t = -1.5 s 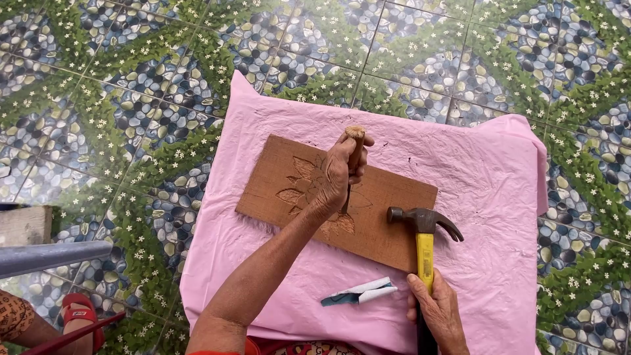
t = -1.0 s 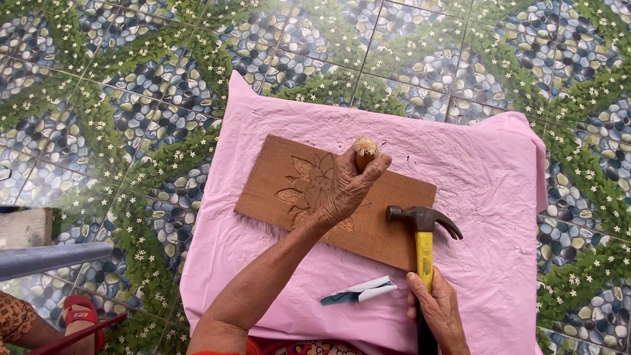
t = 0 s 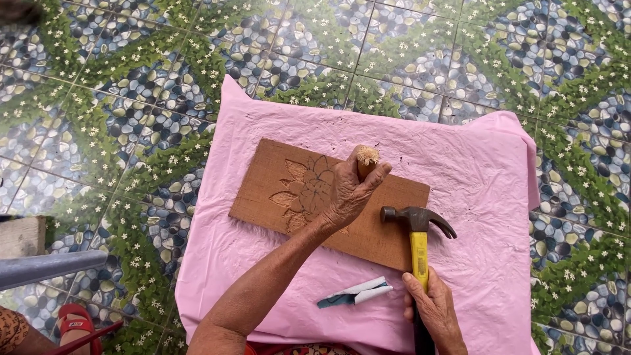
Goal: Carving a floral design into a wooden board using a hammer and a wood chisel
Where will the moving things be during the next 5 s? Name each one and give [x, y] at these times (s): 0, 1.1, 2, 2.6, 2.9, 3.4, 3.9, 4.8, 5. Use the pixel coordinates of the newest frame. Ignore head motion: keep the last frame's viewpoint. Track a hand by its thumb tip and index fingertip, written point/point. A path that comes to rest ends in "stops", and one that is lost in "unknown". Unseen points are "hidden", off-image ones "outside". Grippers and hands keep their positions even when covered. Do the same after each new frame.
claw hammer with yellow and black handle: [419, 255] [446, 215] [450, 208] [467, 241] [451, 244] [434, 248] [416, 254] [401, 257] [400, 256]
wood chisel with wooden handle: [361, 176] [375, 189] [378, 187] [272, 188] [230, 210] [229, 193] [232, 161] [323, 177] [326, 177]
wooden board with carved flower: [329, 204] [329, 204] [329, 204] [329, 204] [335, 199] [332, 202] [325, 199] [315, 197] [315, 197]
left hand: [389, 168]/[379, 167] [403, 162]/[396, 163] [403, 168]/[397, 160] [305, 169]/[302, 166] [259, 196]/[249, 183] [257, 176]/[248, 168] [257, 143]/[255, 142] [354, 165]/[347, 171] [357, 164]/[348, 174]
right hand: [406, 278]/[405, 280] [452, 220]/[441, 237] [456, 208]/[448, 223] [453, 260]/[447, 248] [433, 263]/[430, 244] [413, 268]/[413, 250] [402, 282]/[401, 283] [388, 277]/[389, 278] [387, 276]/[390, 279]

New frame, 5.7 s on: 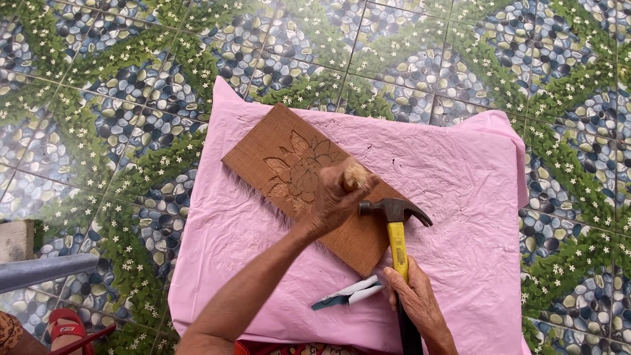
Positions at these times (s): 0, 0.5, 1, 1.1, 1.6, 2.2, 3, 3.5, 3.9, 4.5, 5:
claw hammer with yellow and black handle: [398, 250] [444, 230] [427, 226] [436, 221] [468, 213] [502, 196] [479, 201] [473, 201] [454, 213] [450, 222] [446, 222]
wood chisel with wooden handle: [346, 190] [364, 194] [363, 194] [365, 192] [368, 190] [369, 191] [364, 191] [361, 193] [370, 194] [318, 176] [320, 180]
left hand: [374, 177]/[363, 185] [395, 176]/[381, 188] [399, 171]/[388, 178] [398, 171]/[383, 183] [404, 169]/[387, 180] [409, 170]/[388, 178] [389, 178]/[380, 173] [387, 181]/[380, 175] [398, 175]/[392, 179] [330, 171]/[340, 171] [332, 182]/[338, 177]
right hand: [387, 271]/[387, 266] [437, 252]/[423, 252] [424, 245]/[419, 256] [438, 239]/[423, 238] [469, 228]/[456, 236] [483, 210]/[479, 219] [476, 213]/[467, 220] [467, 210]/[461, 220] [449, 229]/[444, 235] [445, 241]/[439, 243] [441, 242]/[435, 241]

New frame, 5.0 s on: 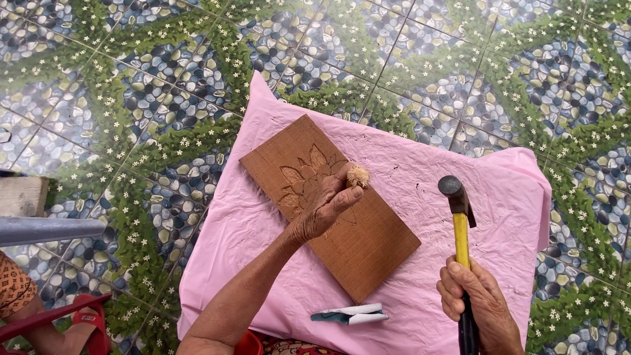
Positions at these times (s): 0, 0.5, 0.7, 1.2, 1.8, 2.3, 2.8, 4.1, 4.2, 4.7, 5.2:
claw hammer with yellow and black handle: [461, 248] [460, 247] [460, 246] [443, 250] [478, 245] [491, 227] [477, 225] [442, 231] [445, 233] [447, 235] [455, 235]
wood chisel with wooden handle: [346, 189] [347, 193] [351, 196] [361, 209] [363, 206] [374, 204] [376, 204] [371, 207] stops
left hand: [359, 193]/[363, 188] [362, 197]/[367, 193] [377, 205]/[372, 195] [387, 206]/[379, 197] [387, 196]/[383, 197] [401, 188]/[393, 192] [403, 183]/[394, 189] [399, 187]/[391, 185] [398, 187]/[390, 190] [391, 192]/[389, 190] [395, 193]/[391, 189]
right hand: [455, 266]/[448, 265] [454, 265]/[447, 267] [452, 264]/[444, 260] [436, 276]/[426, 267] [465, 268]/[453, 262] [480, 251]/[467, 242] [464, 243]/[462, 241] [444, 248]/[434, 251] [445, 254]/[438, 258] [452, 255]/[441, 259] [456, 259]/[445, 253]

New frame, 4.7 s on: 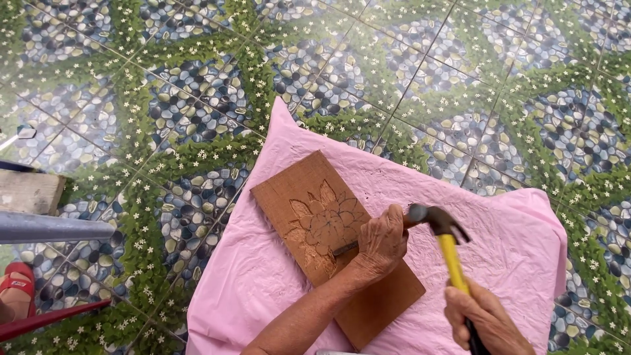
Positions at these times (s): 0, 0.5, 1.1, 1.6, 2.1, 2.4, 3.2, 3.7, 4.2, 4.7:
claw hammer with yellow and black handle: [455, 268] [463, 269] [486, 305] [481, 308] [483, 323] [483, 323] [483, 323] [483, 323] [483, 323] [483, 337]
wood chisel with wooden handle: [378, 235] [379, 235] [251, 208] [246, 206] [248, 201] [276, 194] [218, 199] [230, 192] [254, 180] [314, 204]
wooden board with carved flower: [337, 247] [337, 247] [334, 241] [337, 238] [337, 240] [358, 241] [371, 240] stops
left hand: [400, 220]/[399, 218] [404, 222]/[401, 217] [271, 195]/[266, 184] [266, 198]/[259, 185] [265, 191]/[259, 189] [298, 176]/[294, 177] [239, 200]/[233, 189] [253, 189]/[244, 189] [268, 181]/[263, 174] [341, 210]/[342, 209]
right hand: [458, 288]/[446, 291] [461, 293]/[451, 286] [471, 321]/[482, 319] [466, 321]/[486, 315] [376, 328]/[399, 280] [388, 329]/[417, 293] [561, 291]/[564, 293] [565, 298]/[566, 311] [576, 317]/[575, 330] [456, 347]/outside

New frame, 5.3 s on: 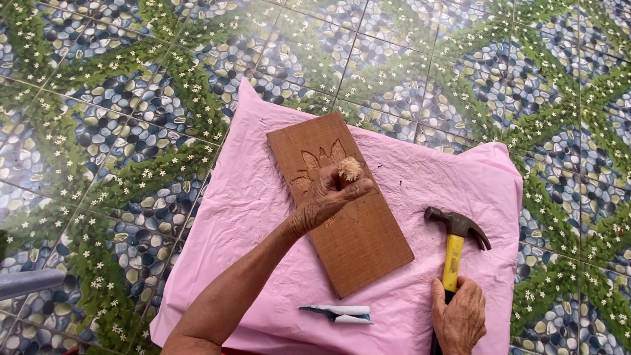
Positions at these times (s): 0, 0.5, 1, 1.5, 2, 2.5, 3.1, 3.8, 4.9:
claw hammer with yellow and black handle: [452, 265] [453, 267] [452, 264] [450, 259] [480, 253] [466, 241] [443, 247] [473, 247] [447, 243]
wood chisel with wooden handle: [343, 182] [349, 186] [353, 191] [368, 198] [375, 199] [373, 198] [373, 198] [375, 197] [368, 200]
left hand: [369, 186]/[363, 191] [375, 191]/[367, 190] [381, 197]/[370, 195] [403, 194]/[388, 199] [413, 191]/[396, 196] [406, 185]/[392, 190] [407, 184]/[392, 190] [405, 187]/[395, 184] [400, 189]/[386, 193]
right hand: [434, 283]/[459, 283] [435, 285]/[459, 284] [435, 283]/[458, 282] [435, 277]/[456, 281] [459, 277]/[465, 254] [446, 267]/[456, 237] [437, 274]/[436, 245] [458, 271]/[459, 245] [441, 273]/[435, 243]

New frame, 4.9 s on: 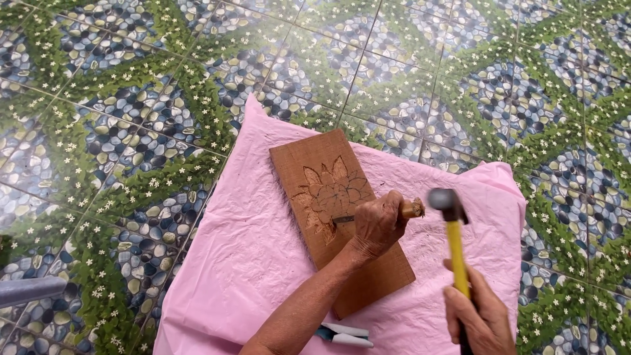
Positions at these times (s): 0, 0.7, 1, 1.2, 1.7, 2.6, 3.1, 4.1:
claw hammer with yellow and black handle: [458, 261] [461, 260] [495, 253] [442, 255] [451, 253] [464, 245] [467, 258] [437, 284]
wood chisel with wooden handle: [380, 214] [380, 211] [377, 210] [374, 210] [376, 208] [373, 206] [371, 196] [304, 220]
left hand: [412, 205]/[398, 209] [411, 196]/[401, 199] [407, 197]/[397, 197] [407, 196]/[397, 194] [405, 197]/[394, 188] [400, 200]/[391, 182] [403, 184]/[392, 189] [337, 230]/[325, 223]
right hand: [452, 292]/[446, 261] [452, 277]/[449, 253] [477, 273]/[480, 245] [461, 273]/[462, 246] [451, 277]/[446, 252] [456, 263]/[452, 240] [449, 278]/[458, 255] [427, 309]/[444, 287]

